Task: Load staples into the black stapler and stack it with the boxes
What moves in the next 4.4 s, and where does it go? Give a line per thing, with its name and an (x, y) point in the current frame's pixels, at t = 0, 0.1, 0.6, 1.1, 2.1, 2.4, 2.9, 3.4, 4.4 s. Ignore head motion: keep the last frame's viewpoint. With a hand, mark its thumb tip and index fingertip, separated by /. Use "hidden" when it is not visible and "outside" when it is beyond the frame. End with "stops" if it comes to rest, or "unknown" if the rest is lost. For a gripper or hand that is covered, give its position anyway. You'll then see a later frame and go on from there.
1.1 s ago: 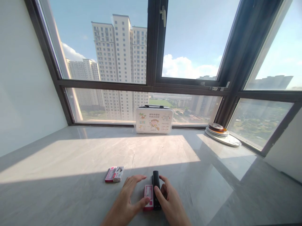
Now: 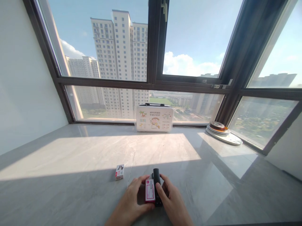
black stapler: (157, 186) (157, 187) (156, 185) (163, 180) (208, 176) stops
pink staple box: (150, 190) (150, 191) (148, 189) (156, 185) (204, 178) stops
pink staple box: (150, 202) (150, 202) (149, 201) (157, 195) (202, 182) stops
pink staple box: (150, 207) (150, 207) (149, 204) (157, 199) (201, 186) stops
small white printed box: (119, 172) (119, 172) (140, 174) (154, 169) (195, 166) stops
left hand: (152, 206)/(151, 178) (138, 186)/(137, 178) (140, 171)/(134, 186) (155, 170)/(151, 186) (193, 172)/(190, 172) (153, 162)/(153, 167) (152, 187)/(150, 171) (152, 187)/(151, 171) unknown
right hand: (159, 184)/(159, 176) (160, 187)/(162, 176) (152, 208)/(152, 187) (163, 200)/(160, 184) (215, 191)/(216, 182) (204, 202)/(212, 211) (163, 186)/(164, 174) (160, 187)/(163, 172) (161, 186)/(162, 171)

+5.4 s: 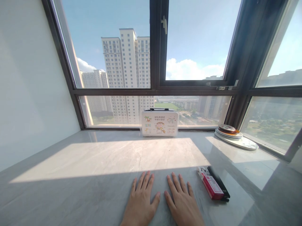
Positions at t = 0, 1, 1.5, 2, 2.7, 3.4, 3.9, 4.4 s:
black stapler: (218, 183) (218, 183) (218, 183) (218, 183) (218, 183) (166, 182) (174, 189) (174, 190)
pink staple box: (214, 185) (214, 185) (214, 185) (214, 185) (214, 185) (151, 180) (136, 172) (132, 183)
pink staple box: (212, 190) (212, 190) (212, 190) (212, 190) (212, 190) (152, 186) (139, 175) (138, 173)
pink staple box: (211, 193) (211, 193) (211, 193) (211, 193) (211, 193) (152, 192) (149, 185) (149, 185)
small white printed box: (203, 172) (203, 172) (203, 172) (203, 172) (203, 172) (156, 169) stops
left hand: (159, 194)/(156, 175) (158, 194)/(156, 175) (158, 192)/(155, 175) (158, 193)/(155, 177) (157, 194)/(155, 178) (155, 184)/(150, 173) (139, 173)/(137, 171) (138, 180)/(135, 175)

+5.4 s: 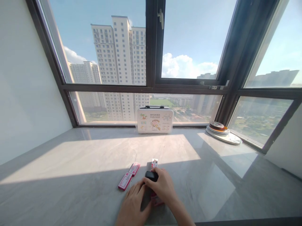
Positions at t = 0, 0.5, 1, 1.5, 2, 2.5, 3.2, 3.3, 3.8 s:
black stapler: (149, 184) (163, 179) (162, 178) (161, 178) (163, 179) (164, 179) (164, 179) (164, 179) (160, 178)
pink staple box: (157, 200) (157, 194) (151, 196) (155, 193) (149, 195) (155, 194) stops
left hand: (152, 201)/(151, 185) (153, 203)/(150, 191) (149, 203)/(148, 193) (147, 202)/(148, 192) (146, 203)/(147, 189) (144, 195)/(141, 201) (149, 191)/(148, 199) (149, 190)/(148, 199) (150, 190)/(152, 185)
right hand: (148, 177)/(150, 175) (180, 177)/(178, 184) (159, 188)/(162, 197) (158, 179)/(158, 183) (145, 184)/(145, 185) (163, 184)/(166, 194) (161, 188)/(165, 198) (162, 188)/(167, 198) (165, 173)/(167, 172)

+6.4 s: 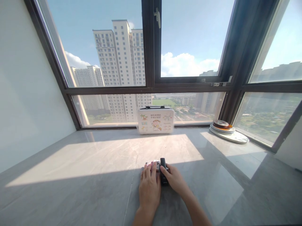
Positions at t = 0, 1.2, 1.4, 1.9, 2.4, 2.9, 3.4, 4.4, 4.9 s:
black stapler: (163, 171) (124, 180) stops
pink staple box: (149, 165) (117, 171) stops
small white printed box: (157, 165) (122, 171) stops
left hand: (157, 174)/(156, 163) (117, 179)/(122, 169) (118, 180)/(123, 169) (143, 188)/(149, 175) (150, 183)/(147, 172) (151, 181)/(148, 169) (154, 186)/(155, 172) stops
right hand: (161, 166)/(159, 169) (122, 179)/(121, 173) (123, 179)/(122, 175) (155, 176)/(155, 169) (164, 178)/(161, 173) (164, 179)/(161, 174) (158, 186)/(158, 173) unknown

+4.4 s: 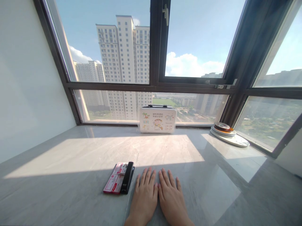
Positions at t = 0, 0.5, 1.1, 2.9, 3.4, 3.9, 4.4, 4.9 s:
black stapler: (127, 178) (127, 178) (127, 178) (126, 178) (153, 181) (162, 174) stops
pink staple box: (118, 184) (118, 184) (118, 184) (118, 184) (118, 184) (118, 184) (134, 194) (161, 192)

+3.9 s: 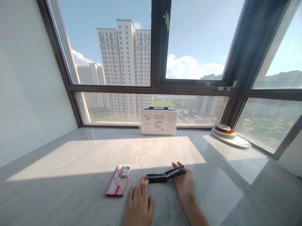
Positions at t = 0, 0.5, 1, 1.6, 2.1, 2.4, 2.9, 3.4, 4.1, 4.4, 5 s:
pink staple box: (121, 186) (137, 196) (164, 194) (158, 197) (161, 197) stops
silver strip of staples: hidden hidden hidden hidden (166, 194) (164, 195) (158, 177) (156, 178) stops
left hand: (149, 195)/(150, 180) (132, 209)/(134, 198) (154, 203)/(156, 189) (152, 204)/(155, 186) (152, 194)/(152, 188) (155, 193)/(155, 191) (150, 187)/(149, 181) (150, 186)/(149, 181) (153, 180)/(155, 178) stops
right hand: (186, 167)/(178, 163) (174, 194)/(172, 195) (175, 187)/(177, 194) (164, 191)/(160, 194) (172, 198)/(170, 190) (164, 201)/(165, 193) (158, 179)/(155, 178) (157, 179)/(153, 180) (160, 177)/(161, 181) (158, 176)/(159, 181) (156, 175)/(157, 179)

